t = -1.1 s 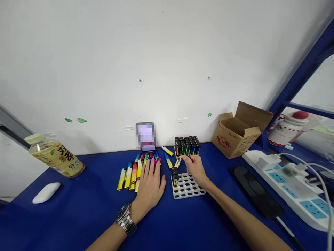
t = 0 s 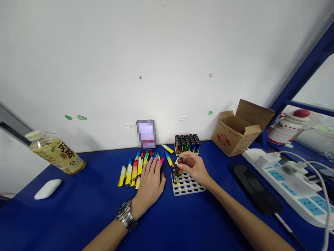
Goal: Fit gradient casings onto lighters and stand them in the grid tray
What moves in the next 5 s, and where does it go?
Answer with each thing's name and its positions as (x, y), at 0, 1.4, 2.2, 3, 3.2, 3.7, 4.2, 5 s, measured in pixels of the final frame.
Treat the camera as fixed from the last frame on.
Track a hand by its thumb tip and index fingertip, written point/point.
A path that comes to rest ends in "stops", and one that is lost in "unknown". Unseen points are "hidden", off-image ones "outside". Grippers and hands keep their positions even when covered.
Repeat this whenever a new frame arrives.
red gradient lighter: (181, 165) (176, 184) stops
magenta-yellow gradient lighter: (162, 161) (196, 156) (191, 154) (192, 161) (192, 161) (186, 160) (183, 181) (179, 186)
left hand: (161, 172)/(162, 159) (162, 172)/(162, 160) (163, 173)/(163, 162) (163, 173)/(163, 162) (163, 173)/(163, 162) (163, 173)/(163, 162) (163, 173)/(163, 162) (157, 166)/(158, 161)
right hand: (178, 164)/(180, 159) (200, 144)/(196, 151) (190, 151)/(187, 156) (184, 162)/(194, 167) (183, 160)/(195, 168) (184, 159)/(182, 165) (174, 194)/(182, 189) (182, 159)/(187, 171)

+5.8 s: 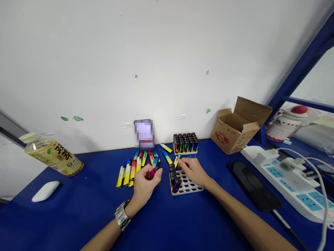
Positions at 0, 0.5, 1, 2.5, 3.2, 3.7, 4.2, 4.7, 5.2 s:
magenta-yellow gradient lighter: (151, 173) (153, 171) (168, 174) (178, 168) stops
white-yellow gradient lighter: (176, 161) (176, 161) hidden hidden (183, 157) (183, 154) (189, 155) (189, 157) (183, 154)
blue-yellow gradient lighter: hidden hidden (155, 166) (157, 165) (156, 163) (153, 176) stops
left hand: (161, 169)/(148, 179) (160, 167)/(148, 178) (166, 182)/(170, 170) (156, 167)/(154, 159) (160, 165)/(158, 160) (150, 163)/(152, 182) (149, 162)/(152, 182) (150, 161)/(153, 182) (152, 161)/(153, 180)
right hand: (178, 159)/(183, 171) (178, 159)/(185, 171) (170, 175)/(167, 167) (181, 159)/(181, 161) (183, 157)/(178, 147) (182, 156)/(180, 155) (184, 155)/(190, 163) (184, 157)/(194, 164) (184, 155)/(181, 161)

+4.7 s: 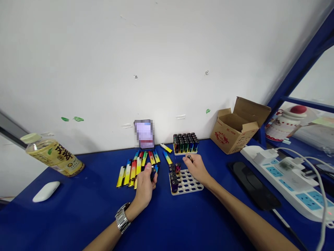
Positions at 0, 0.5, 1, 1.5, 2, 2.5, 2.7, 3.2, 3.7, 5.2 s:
white-yellow gradient lighter: (189, 157) (183, 154) (181, 172) (179, 175) (179, 175) (179, 175) (179, 175) hidden hidden hidden
blue-yellow gradient lighter: (153, 175) (153, 175) (154, 174) (155, 169) (168, 175) (185, 161) (186, 164) (182, 174) (180, 175) (191, 152)
blue-yellow gradient lighter: (156, 168) (156, 168) (156, 168) (156, 168) (156, 168) (156, 168) (164, 172) (164, 174) (162, 168) (152, 166)
left hand: (150, 161)/(153, 182) (152, 160)/(153, 180) (152, 161)/(159, 181) (151, 162)/(161, 172) (166, 180)/(164, 172) (157, 173)/(156, 168) (162, 177)/(164, 170) (161, 179)/(164, 170) (161, 175)/(163, 167) (157, 164)/(158, 172)
right hand: (184, 157)/(194, 164) (184, 155)/(181, 161) (177, 172)/(183, 171) (178, 171)/(179, 162) (173, 177)/(167, 170) (192, 163)/(193, 158) (196, 161)/(194, 157) (184, 174)/(181, 173) (181, 176)/(180, 172) (187, 150)/(188, 156)

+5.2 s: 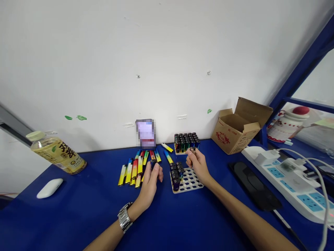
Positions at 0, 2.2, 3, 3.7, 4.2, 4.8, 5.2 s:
blue-yellow gradient lighter: (192, 151) (185, 165) (184, 178) hidden hidden hidden hidden
blue-yellow gradient lighter: (154, 165) (157, 171) (157, 167) (172, 179) (183, 180) (185, 180) (167, 186)
left hand: (158, 163)/(159, 171) (163, 167)/(160, 178) (160, 167)/(160, 174) (167, 186)/(169, 173) (177, 193)/(169, 162) (182, 195)/(171, 163) (180, 192)/(170, 165)
right hand: (188, 150)/(189, 156) (183, 162)/(185, 169) (185, 172)/(187, 179) (178, 177)/(171, 174) (182, 184)/(184, 185) (185, 181)/(199, 185) (180, 154)/(188, 164)

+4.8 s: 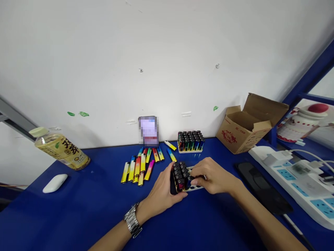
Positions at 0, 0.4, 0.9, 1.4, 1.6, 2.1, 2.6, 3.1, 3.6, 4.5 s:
blue-yellow gradient lighter: (188, 179) (171, 185) stops
blue-yellow gradient lighter: (172, 155) (172, 155) (169, 157) (180, 151) (181, 153) (173, 154) (172, 162) (172, 165) stops
blue-yellow gradient lighter: (160, 153) (160, 153) (160, 153) (160, 153) (160, 153) (160, 153) (160, 153) (160, 153) (163, 153) (182, 149)
white-yellow gradient lighter: (143, 162) (143, 162) (143, 162) (143, 162) (143, 162) (143, 162) (143, 162) (143, 162) (147, 168) (150, 177)
white grid tray: (190, 180) (189, 181) (176, 181) stops
left hand: (185, 194)/(174, 161) (183, 192)/(174, 164) (167, 191)/(158, 164) (165, 190)/(158, 163) (166, 191)/(158, 164) (166, 190)/(159, 164) (167, 190)/(158, 164) (146, 172)/(149, 161) (147, 174)/(149, 169) (149, 177)/(149, 181)
right hand: (189, 182)/(204, 186) (184, 153)/(193, 163) (170, 160)/(173, 157) (180, 142)/(182, 158) (180, 144)/(182, 160) (172, 150)/(170, 155) (171, 158)/(165, 160) (167, 147)/(166, 156) (164, 160)/(165, 154) (181, 144)/(183, 154)

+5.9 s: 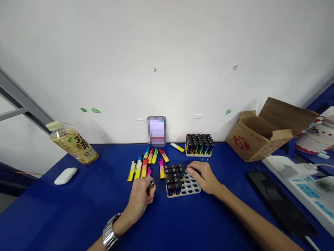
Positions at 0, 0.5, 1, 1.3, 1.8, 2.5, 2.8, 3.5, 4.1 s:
white-yellow gradient lighter: (151, 185) (152, 174) (183, 172) (186, 175) (186, 175) (183, 178) stops
red-yellow gradient lighter: (144, 167) (144, 167) (144, 167) (148, 164) (157, 172) (153, 170) (149, 169) (152, 182) (150, 182)
white-yellow gradient lighter: (177, 147) (177, 147) (177, 147) (177, 147) (177, 147) (170, 141) (176, 144) (193, 152) (193, 153)
left hand: (153, 174)/(149, 194) (147, 170)/(160, 178) (158, 183)/(160, 168) (156, 176)/(154, 166) (157, 177)/(156, 170) (153, 175)/(155, 171) (152, 173)/(153, 169) (159, 178)/(150, 189) (158, 178)/(149, 189)
right hand: (188, 167)/(188, 176) (195, 168)/(193, 173) (194, 170)/(187, 169) (192, 172)/(188, 173) (183, 170)/(193, 176) (174, 147)/(173, 147) unknown

